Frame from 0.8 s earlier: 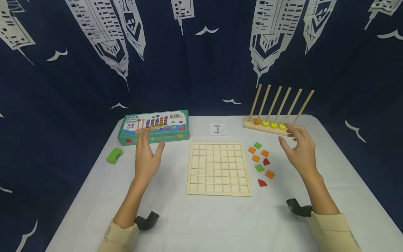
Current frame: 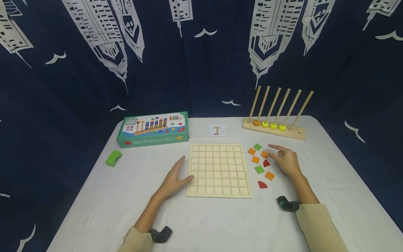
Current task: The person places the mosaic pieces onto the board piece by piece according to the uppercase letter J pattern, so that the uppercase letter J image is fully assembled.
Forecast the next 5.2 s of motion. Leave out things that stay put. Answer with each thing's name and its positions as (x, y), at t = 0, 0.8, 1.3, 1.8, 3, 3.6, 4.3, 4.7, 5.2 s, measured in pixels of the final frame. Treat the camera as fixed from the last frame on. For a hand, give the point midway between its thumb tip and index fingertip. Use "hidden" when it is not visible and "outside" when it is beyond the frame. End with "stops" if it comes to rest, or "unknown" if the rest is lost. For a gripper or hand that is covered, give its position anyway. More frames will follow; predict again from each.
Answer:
orange square tile: (264, 154) (266, 154) (248, 152) (211, 154) stops
green square tile: (258, 147) (258, 147) (258, 147) (258, 147) (258, 147) (258, 147) (258, 147) (258, 146) (239, 141)
left hand: (193, 166) (199, 180) unknown
right hand: (272, 150) (272, 154) (253, 154) (217, 154) (216, 152) (256, 145) (263, 147) (264, 146) (245, 141)

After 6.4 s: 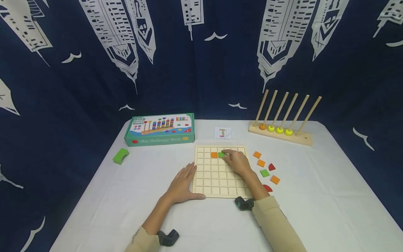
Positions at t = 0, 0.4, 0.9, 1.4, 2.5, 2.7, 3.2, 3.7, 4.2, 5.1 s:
orange square tile: (257, 155) (257, 155) (257, 154) (257, 154) (240, 150) (233, 152) (229, 155) stops
right hand: (226, 154) (235, 153) (260, 150) (262, 155) (245, 151) (238, 152) (233, 154) (239, 154) (263, 159) (269, 163)

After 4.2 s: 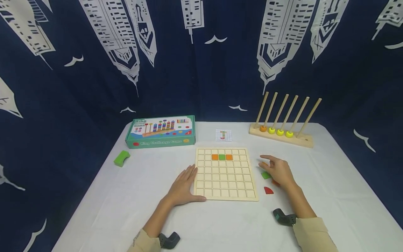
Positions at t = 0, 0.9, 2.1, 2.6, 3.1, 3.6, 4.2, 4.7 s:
orange square tile: (264, 165) (264, 165) (224, 163) stops
right hand: (264, 161) (269, 165) (229, 163) (227, 162) (233, 162) (261, 166) (272, 176) (264, 174)

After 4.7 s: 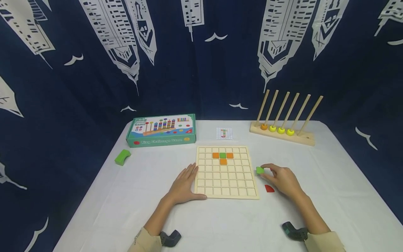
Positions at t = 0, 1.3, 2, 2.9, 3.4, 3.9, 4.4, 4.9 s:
green square tile: (260, 170) (224, 168) stops
orange square tile: (277, 180) (277, 180) (277, 180) (277, 180) (278, 178) (255, 170) (227, 172) (224, 174)
right hand: (265, 172) (229, 168) (241, 167) (283, 178) (285, 180) (261, 171) (233, 171) (229, 175)

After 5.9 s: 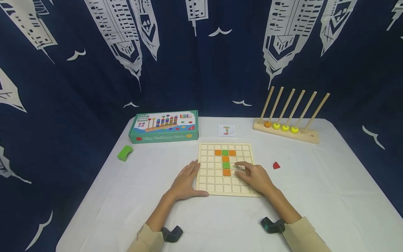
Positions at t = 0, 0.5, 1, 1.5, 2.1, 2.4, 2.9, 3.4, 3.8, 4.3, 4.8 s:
red quarter-circle tile: (276, 165) (276, 165) (276, 165) (274, 167) (272, 167) (271, 167) (250, 169) (228, 179) stops
right hand: (240, 169) (273, 163) (280, 166) (281, 167) (277, 169) (277, 169) (255, 170) (232, 179) (231, 181) (233, 180) (262, 179)

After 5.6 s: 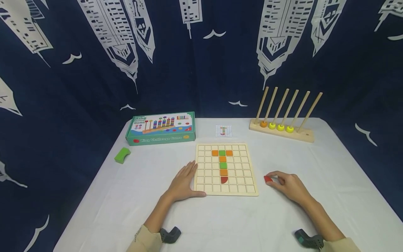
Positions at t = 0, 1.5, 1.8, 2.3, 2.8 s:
red quarter-circle tile: (268, 179) (268, 166) (268, 166) (251, 164) (219, 177)
right hand: (272, 179) (272, 167) (274, 168) (256, 165) (223, 178)

